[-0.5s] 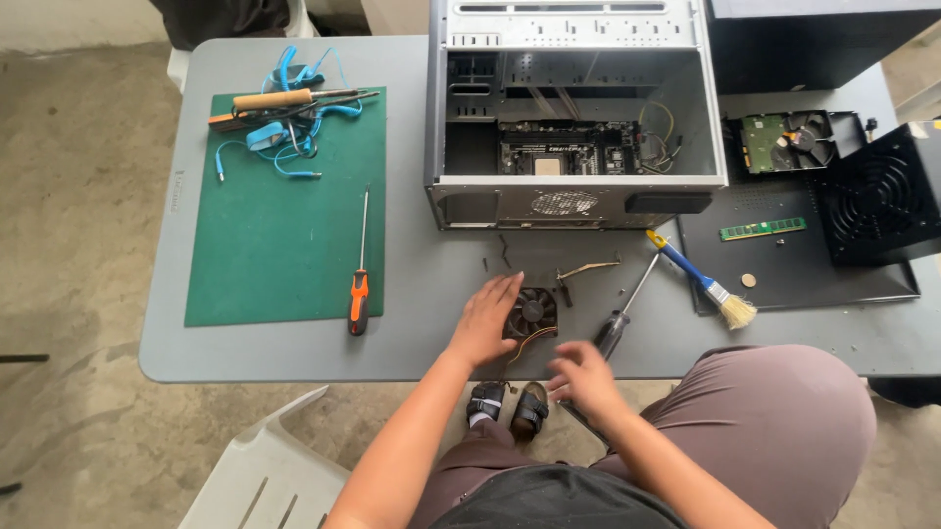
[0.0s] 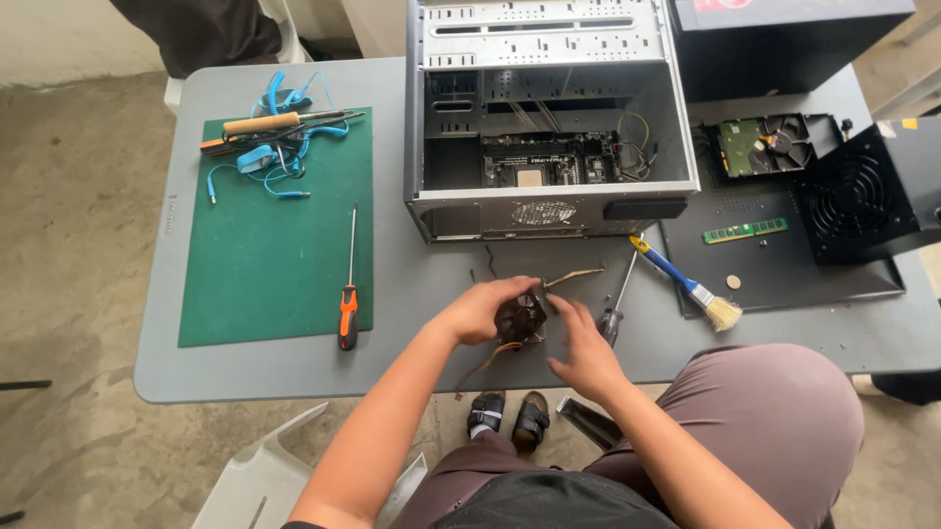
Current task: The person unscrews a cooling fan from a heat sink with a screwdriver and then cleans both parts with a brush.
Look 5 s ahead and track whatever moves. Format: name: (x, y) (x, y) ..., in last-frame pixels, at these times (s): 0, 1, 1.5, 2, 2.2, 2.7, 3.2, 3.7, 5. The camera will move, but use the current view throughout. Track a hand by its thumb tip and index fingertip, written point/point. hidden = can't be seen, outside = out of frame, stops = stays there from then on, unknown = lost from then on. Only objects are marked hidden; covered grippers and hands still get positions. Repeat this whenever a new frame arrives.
black cooling fan on heat sink: (519, 317) (508, 324) (500, 343) (509, 347) (509, 348) (508, 346) (466, 379) (446, 379) (515, 380)
left hand: (501, 325)/(536, 280) (479, 345)/(484, 343) (501, 346)/(503, 291) (513, 357)/(512, 305) (514, 362)/(513, 307) (515, 360)/(512, 306) (460, 382)/(459, 350) (439, 384)/(439, 351) (508, 379)/(518, 351)
right hand: (553, 360)/(550, 296) (515, 359)/(519, 297) (518, 358)/(500, 304) (519, 356)/(516, 306) (516, 363)/(516, 310) (512, 363)/(514, 307) (512, 307)/(507, 290) (502, 282)/(504, 283) (626, 295)/(626, 272)

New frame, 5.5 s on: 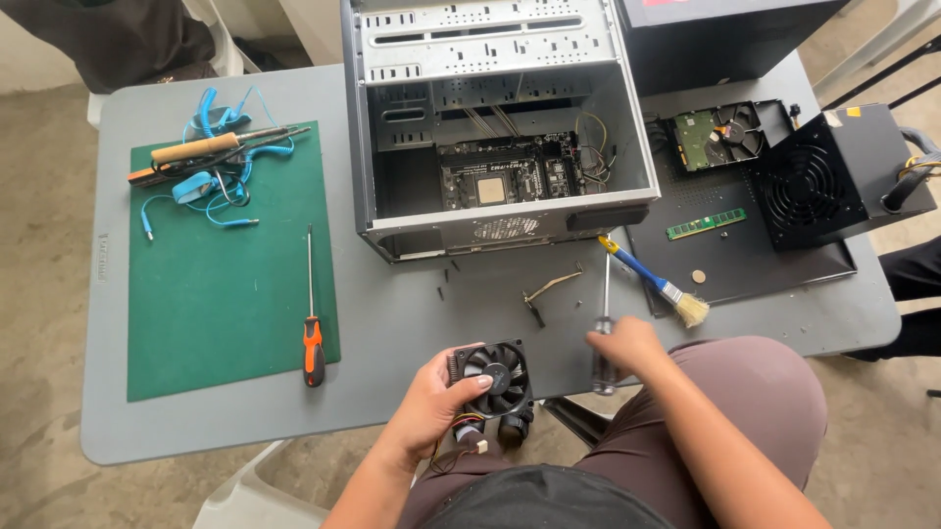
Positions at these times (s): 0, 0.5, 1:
long screwdriver with dark translucent handle: (606, 323) (668, 383) (621, 412)
right hand: (593, 338)/(612, 356) (720, 433)/(710, 385) (692, 452)/(681, 407)

